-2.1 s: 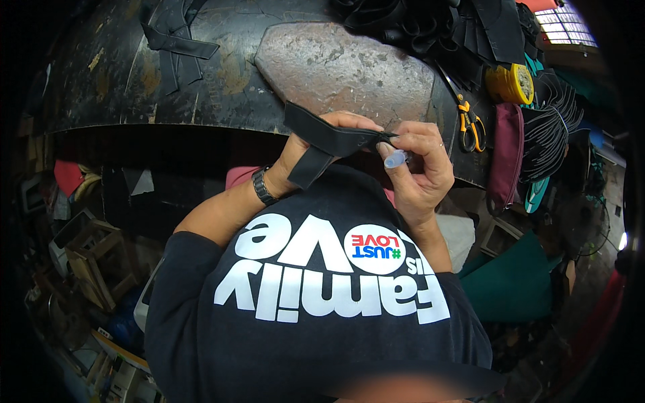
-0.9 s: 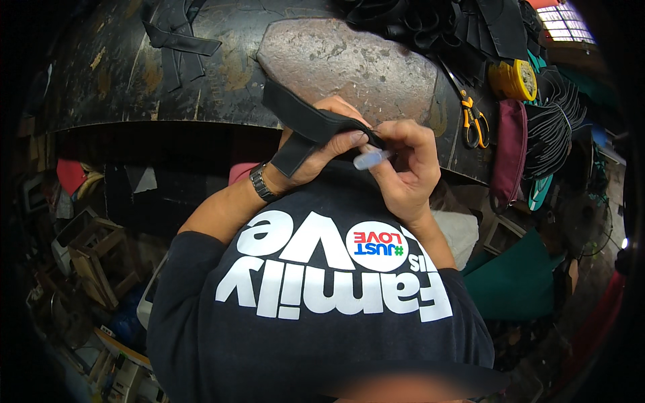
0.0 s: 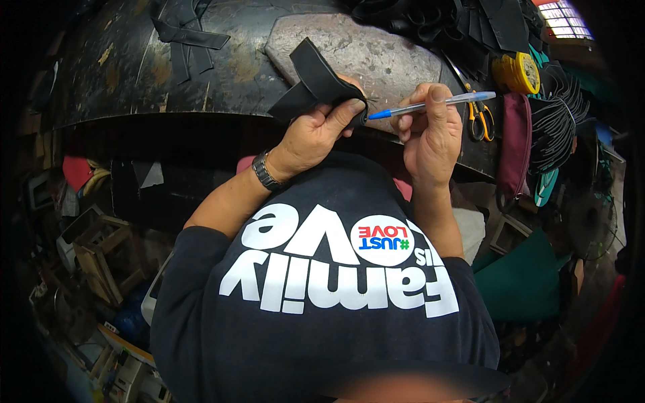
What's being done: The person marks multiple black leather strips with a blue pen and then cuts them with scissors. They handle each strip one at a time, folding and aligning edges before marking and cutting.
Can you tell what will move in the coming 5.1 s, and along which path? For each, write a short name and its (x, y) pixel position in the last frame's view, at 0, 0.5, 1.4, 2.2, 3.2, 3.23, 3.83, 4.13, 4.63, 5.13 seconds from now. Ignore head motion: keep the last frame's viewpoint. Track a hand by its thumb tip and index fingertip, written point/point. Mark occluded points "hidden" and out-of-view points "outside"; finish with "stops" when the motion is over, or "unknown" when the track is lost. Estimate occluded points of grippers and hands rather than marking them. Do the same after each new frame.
blue ballpoint pen: (428, 105) (409, 106) (418, 107) (392, 93) (447, 88) (449, 91) (402, 132) (425, 130) (416, 125) (414, 145)
black leather strip: (321, 85) (339, 91) outside hidden hidden hidden hidden hidden hidden hidden
black leather strip: (190, 36) (190, 36) (190, 36) (188, 37) (379, 94) (378, 98) (348, 91) (353, 105) (351, 97) (346, 95)
left hand: (358, 106)/(361, 96) (365, 120)/(370, 112) outside/(402, 5) (179, 28)/(153, 35) (362, 114)/(371, 131) (359, 110)/(370, 124) (364, 107)/(376, 101) (365, 122)/(375, 110) (364, 124)/(375, 116) (367, 142)/(375, 118)
right hand: (441, 93)/(417, 101) (415, 86)/(396, 105) (431, 85)/(410, 107) (381, 91)/(368, 107) (405, 90)/(394, 81) (401, 96)/(390, 88) (385, 137)/(390, 126) (389, 134)/(395, 125) (385, 135)/(393, 126) (381, 137)/(391, 130)

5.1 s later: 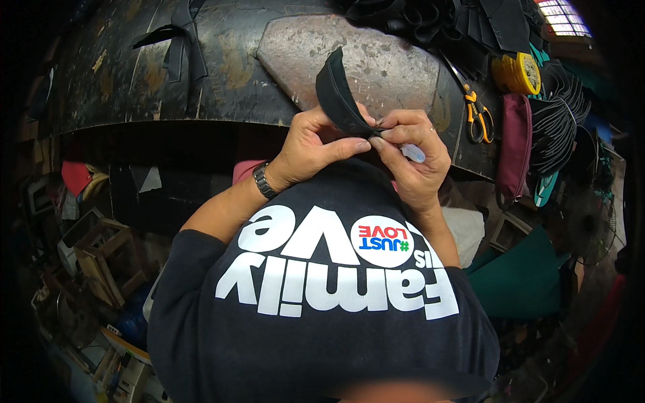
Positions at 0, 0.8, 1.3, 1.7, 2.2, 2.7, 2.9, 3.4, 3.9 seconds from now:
blue ballpoint pen: (410, 152) (383, 176) (372, 185) (364, 193) (366, 192) (382, 170) (383, 153) (450, 110) (416, 104)
black leather strip: (341, 101) (331, 100) (314, 107) (304, 125) (303, 150) (310, 153) (312, 153) (332, 100) (333, 81)
left hand: (362, 149)/(370, 124) (357, 147)/(366, 128) (354, 149)/(360, 131) (354, 150)/(359, 132) (349, 148)/(357, 132) (352, 147)/(358, 132) (353, 141)/(359, 127) (344, 104)/(351, 98) (348, 109)/(353, 106)

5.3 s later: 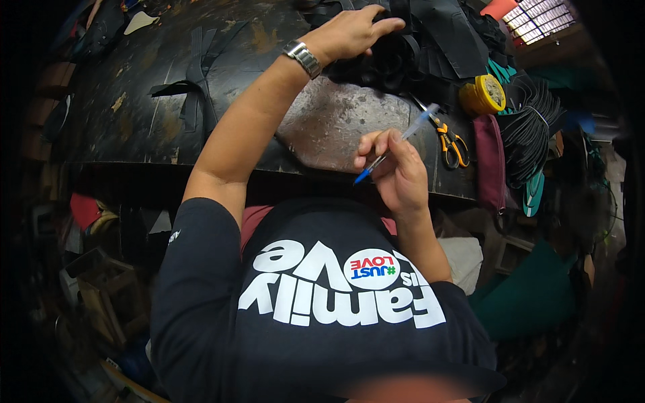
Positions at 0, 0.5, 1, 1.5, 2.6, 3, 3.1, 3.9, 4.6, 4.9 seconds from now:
blue ballpoint pen: (395, 145) (474, 187) (331, 117) (396, 120) (392, 194) (388, 195) (388, 196) (382, 208) (371, 198) (371, 213)
black leather strip: (187, 88) (187, 88) (187, 83) (343, 132) (328, 144) (325, 145) (323, 142) (311, 143) (312, 145) (308, 147)
left hand: (394, 26)/(383, 26) (228, 87)/(215, 87) (203, 87)/(197, 85) (331, 146)/(334, 152) (343, 159)/(356, 149) (343, 165)/(354, 153) (343, 166)/(353, 154) (347, 172)/(349, 158) (340, 167)/(345, 156) (340, 171)/(345, 162)
right hand: (403, 133)/(383, 151) (491, 293)/(400, 264) (312, 132)/(302, 142) (358, 122)/(354, 110) (364, 168)/(372, 160) (364, 167)/(372, 162) (363, 167)/(371, 162) (357, 173)/(365, 166) (349, 179)/(359, 161) (347, 184)/(358, 166)

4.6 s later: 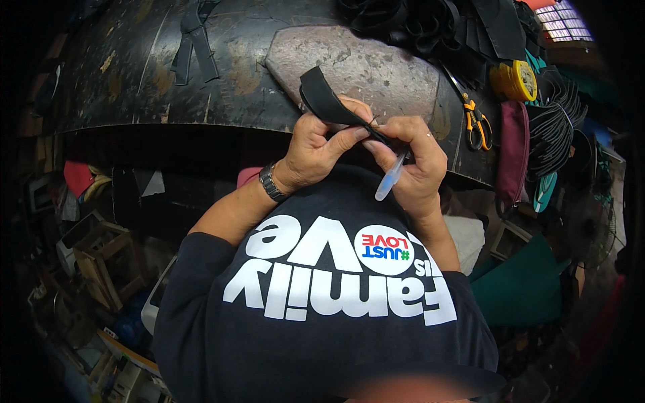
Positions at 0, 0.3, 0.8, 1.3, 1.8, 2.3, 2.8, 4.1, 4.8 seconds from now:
blue ballpoint pen: (392, 174) (391, 191) (390, 194) (389, 204) (403, 205) (403, 209) (401, 212) (428, 131) (452, 138)
black leather strip: (329, 105) (324, 107) (325, 111) (318, 117) (317, 120) (333, 119) (324, 118) (353, 105) (355, 18)
left hand: (360, 133)/(367, 122) (360, 139)/(366, 129) (361, 146)/(365, 137) (360, 157)/(364, 143) (361, 162)/(366, 143) (361, 153)/(368, 140) (362, 155)/(368, 144) (363, 133)/(370, 120) (370, 42)/(371, 31)
right hand: (368, 148)/(383, 130) (365, 153)/(382, 135) (369, 154)/(384, 143) (374, 156)/(384, 144) (375, 153)/(385, 141) (376, 152)/(383, 139) (377, 155)/(380, 143) (434, 101)/(398, 128) (467, 106)/(438, 149)

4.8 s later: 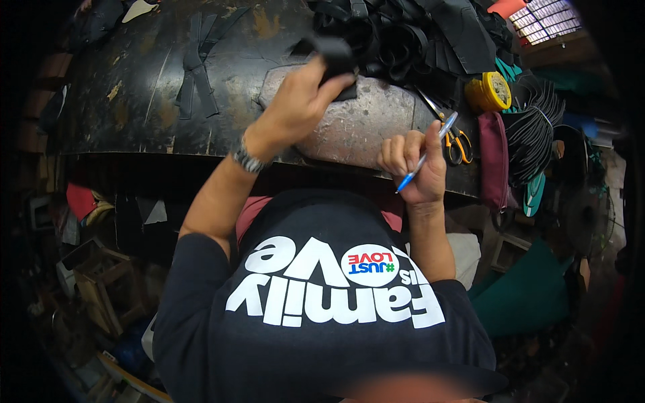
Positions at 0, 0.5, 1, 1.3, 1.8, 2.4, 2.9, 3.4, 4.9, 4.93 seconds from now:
blue ballpoint pen: (425, 154) (422, 150) (398, 148) (400, 120) (400, 140) (422, 143) (418, 144) (407, 183) (401, 197) (401, 198)
black leather strip: (195, 77) (197, 58) (200, 40) (354, 114) (355, 117) (368, 117) (370, 125) (332, 139) (325, 140) (325, 140)
long black strap: hidden hidden hidden hidden hidden hidden (286, 73) (265, 82) stops
left hand: (346, 77)/(347, 67) (222, 38)/(203, 33) (214, 46)/(205, 41) (335, 119)/(338, 103) (336, 131)/(337, 119) (348, 125)/(355, 110) (285, 70)/(282, 55) (350, 142)/(357, 150) (344, 166)/(357, 156) (344, 167)/(357, 156)
right hand: (436, 123)/(414, 166) (401, 137)/(384, 156) (364, 140)/(351, 154) (367, 120)/(354, 121) (387, 119)/(386, 124) (397, 124)/(395, 127) (410, 120)/(402, 115) (364, 170)/(356, 154) (363, 172)/(375, 166) (363, 172)/(375, 166)

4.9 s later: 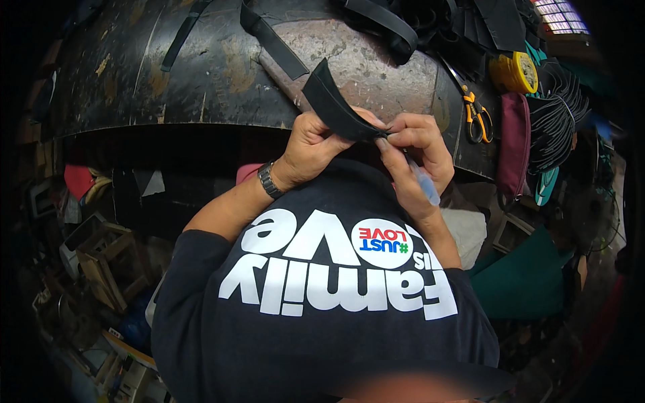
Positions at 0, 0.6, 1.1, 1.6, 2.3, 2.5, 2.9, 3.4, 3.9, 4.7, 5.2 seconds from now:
blue ballpoint pen: (421, 178) (407, 204) (407, 205) (396, 209) (394, 207) (396, 203) (401, 182) (436, 139) (427, 138) (440, 133) (470, 142)
black leather strip: (337, 106) (330, 109) (329, 107) (325, 106) (325, 107) (324, 103) (344, 98) (354, 105) (365, 107) (406, 121) (401, 77)
left hand: (358, 138)/(374, 126) (363, 154)/(372, 134) (362, 148)/(371, 132) (358, 147)/(365, 133) (356, 146)/(363, 136) (355, 143)/(364, 133) (360, 131)/(366, 120) (363, 130)/(368, 117) (368, 136)/(376, 121) (402, 152)/(406, 146) (399, 105)/(407, 100)
right hand: (379, 145)/(394, 140) (373, 151)/(388, 147) (373, 150)/(387, 145) (366, 154)/(380, 148) (362, 157)/(376, 149) (365, 152)/(378, 145) (372, 141)/(380, 124) (457, 118)/(425, 130) (424, 115)/(403, 133) (453, 113)/(424, 138) (499, 130)/(462, 132)

